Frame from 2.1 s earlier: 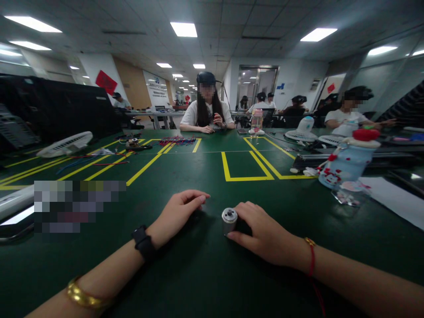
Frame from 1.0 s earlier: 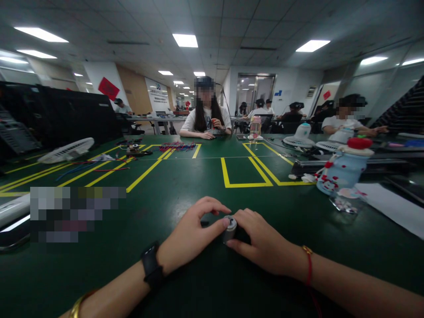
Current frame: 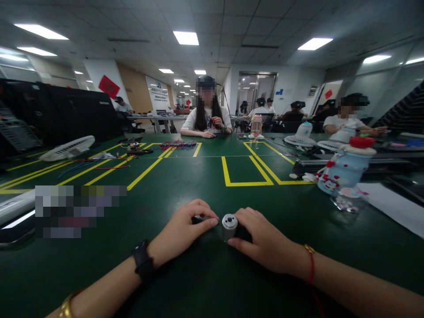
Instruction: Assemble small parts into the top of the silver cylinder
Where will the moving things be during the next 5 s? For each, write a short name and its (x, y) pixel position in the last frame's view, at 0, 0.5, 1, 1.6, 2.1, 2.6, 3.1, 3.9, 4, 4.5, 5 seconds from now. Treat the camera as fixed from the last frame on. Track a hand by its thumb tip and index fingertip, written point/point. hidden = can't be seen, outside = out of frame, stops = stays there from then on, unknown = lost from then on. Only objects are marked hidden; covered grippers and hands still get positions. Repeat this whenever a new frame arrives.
small metal ring: (218, 220) (218, 235) (217, 237) (217, 237) (218, 237) (218, 210) (231, 218) stops
left hand: (218, 221)/(219, 224) (221, 236)/(221, 237) (208, 208)/(210, 211) (209, 212)/(209, 216) (218, 242)/(220, 234) (217, 211)/(219, 211) (226, 218)/(233, 220) (207, 204)/(210, 204) (207, 204)/(210, 205) stops

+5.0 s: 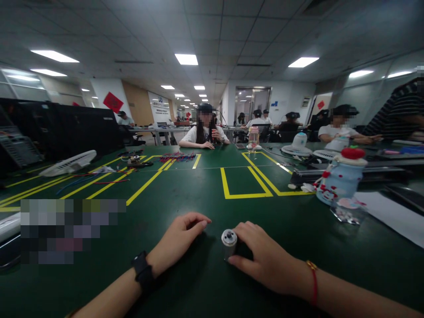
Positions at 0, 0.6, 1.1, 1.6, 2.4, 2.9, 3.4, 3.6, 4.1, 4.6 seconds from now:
small metal ring: (229, 235) (229, 235) (229, 235) (229, 235) (219, 230) (215, 249) stops
left hand: (208, 221)/(212, 223) (208, 222)/(213, 224) (199, 217)/(201, 222) (199, 228)/(200, 231) (218, 231)/(221, 232) (215, 251)/(219, 245) (212, 242)/(216, 242) stops

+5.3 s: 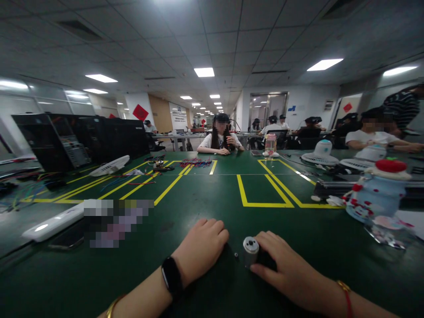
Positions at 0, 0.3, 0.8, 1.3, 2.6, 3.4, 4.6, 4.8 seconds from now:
left hand: (226, 240)/(225, 244) (227, 242)/(226, 245) (226, 243)/(226, 245) (220, 244)/(220, 244) (213, 245)/(217, 247) (222, 235)/(225, 238) stops

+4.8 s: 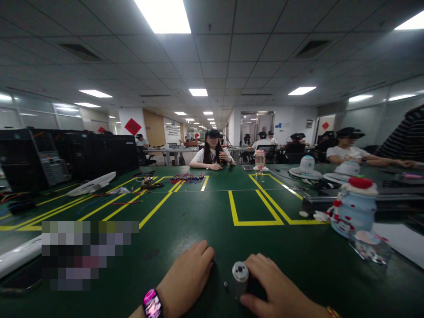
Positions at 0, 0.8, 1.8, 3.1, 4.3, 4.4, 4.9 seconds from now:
small metal ring: (225, 284) (225, 284) (225, 284) (239, 265) hidden hidden hidden
left hand: (210, 262)/(215, 265) (210, 261)/(215, 265) (212, 263)/(217, 268) (233, 267)/(242, 268) (239, 267)/(244, 262) (239, 268)/(245, 271) (240, 267)/(245, 272)

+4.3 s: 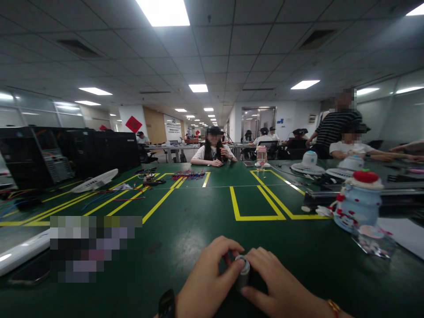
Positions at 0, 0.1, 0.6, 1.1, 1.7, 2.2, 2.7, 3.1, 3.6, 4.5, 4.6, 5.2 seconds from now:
small metal ring: hidden hidden hidden (229, 266) (226, 279) (226, 279) (226, 279) (226, 279) hidden hidden hidden hidden
left hand: (241, 261)/(246, 256) (241, 262)/(247, 264) (243, 261)/(247, 265) (226, 267)/(232, 268) (222, 279)/(229, 258) outside/(76, 311) unknown

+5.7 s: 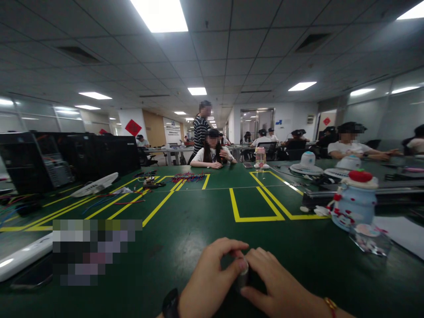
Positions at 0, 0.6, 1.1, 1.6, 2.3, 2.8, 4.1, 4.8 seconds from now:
small metal ring: hidden hidden hidden (243, 259) (231, 271) hidden hidden hidden
left hand: (244, 262)/(250, 249) (243, 260)/(246, 259) (242, 261)/(243, 262) (243, 256)/(244, 257) (230, 272)/(235, 271) (228, 281)/(233, 271) (227, 273)/(230, 272) (228, 278)/(229, 274)

